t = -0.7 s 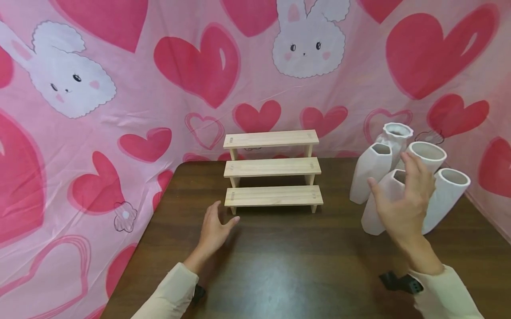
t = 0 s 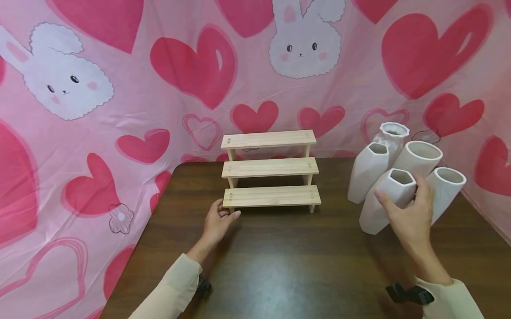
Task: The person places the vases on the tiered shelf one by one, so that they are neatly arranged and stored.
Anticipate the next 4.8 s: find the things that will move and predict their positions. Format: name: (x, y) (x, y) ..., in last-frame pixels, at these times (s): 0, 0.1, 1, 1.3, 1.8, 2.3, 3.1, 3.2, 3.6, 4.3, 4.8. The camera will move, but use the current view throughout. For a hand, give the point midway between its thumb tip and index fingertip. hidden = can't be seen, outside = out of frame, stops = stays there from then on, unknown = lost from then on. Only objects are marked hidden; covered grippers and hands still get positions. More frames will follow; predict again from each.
white faceted vase: (386, 201) (386, 201) (386, 201) (386, 201) (370, 196) (350, 188) (313, 178) (308, 177) (291, 175) (265, 169) (254, 168)
right hand: (399, 183) (399, 185) (399, 186) (399, 186) (381, 181) (359, 172) (317, 161) (312, 159) (291, 156) (263, 149) (250, 150)

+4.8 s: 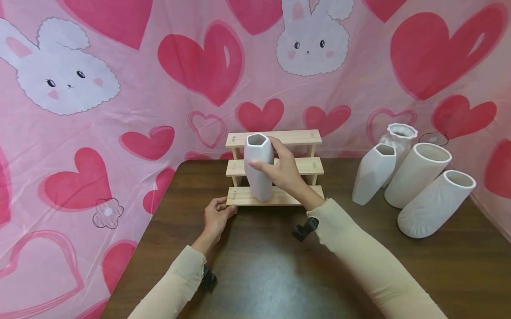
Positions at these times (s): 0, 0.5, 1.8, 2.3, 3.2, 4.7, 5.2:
right hand: (255, 149) (251, 150) (253, 150) (272, 152) (335, 148) (446, 179) (449, 177)

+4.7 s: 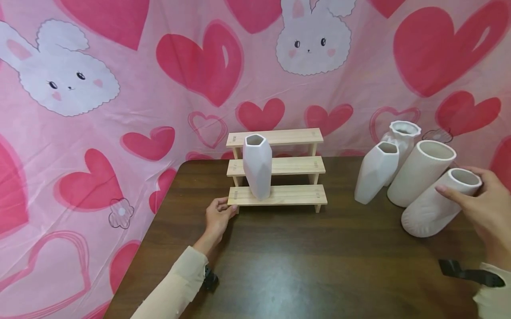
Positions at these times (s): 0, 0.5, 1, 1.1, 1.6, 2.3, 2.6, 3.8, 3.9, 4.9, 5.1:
white leaf-embossed vase: (438, 204) (438, 204) (427, 203) (422, 202) (399, 194) (372, 184) (360, 177) (317, 170) (316, 170) (303, 169) (304, 169)
right hand: (451, 178) (454, 175) (444, 178) (439, 176) (412, 168) (380, 158) (365, 152) (316, 143) (314, 143) (299, 143) (298, 143)

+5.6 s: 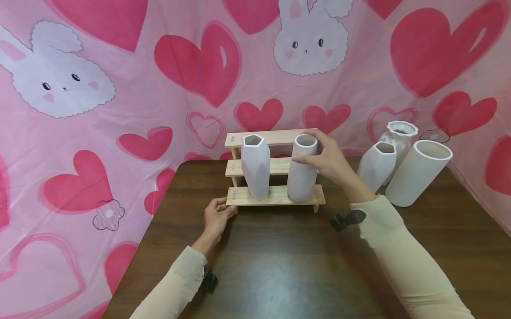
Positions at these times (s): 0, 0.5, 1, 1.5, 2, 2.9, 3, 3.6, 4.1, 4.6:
white faceted vase: (376, 166) (376, 166) (376, 166) (376, 166) (376, 166) (373, 172) (373, 172) (373, 173) (369, 173) (364, 151)
right hand: (297, 145) (302, 144) (326, 134) (355, 133) (394, 129) (379, 148) (379, 148) (379, 150) (377, 148) (371, 124)

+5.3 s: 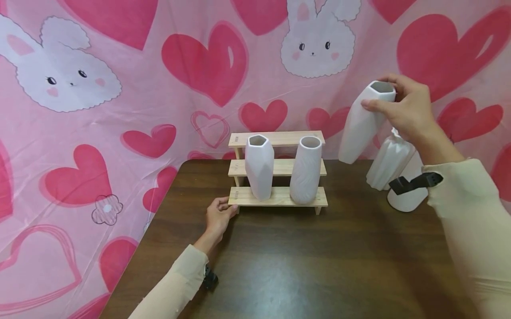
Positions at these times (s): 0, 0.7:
white faceted vase: (365, 122) (350, 101)
right hand: (371, 88) (356, 62)

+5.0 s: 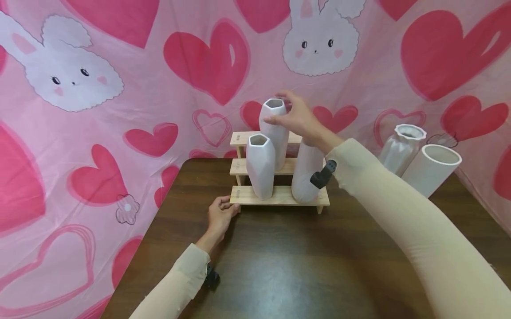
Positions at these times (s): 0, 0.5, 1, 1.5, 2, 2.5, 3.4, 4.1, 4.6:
white cylindrical vase: (429, 172) (429, 172) (429, 172) (429, 172) (429, 172) (425, 179) (423, 177) (419, 176) (408, 165)
right hand: (269, 104) (305, 101) (346, 114) (398, 119) (439, 129) (445, 151) (437, 159) (434, 154) (425, 142)

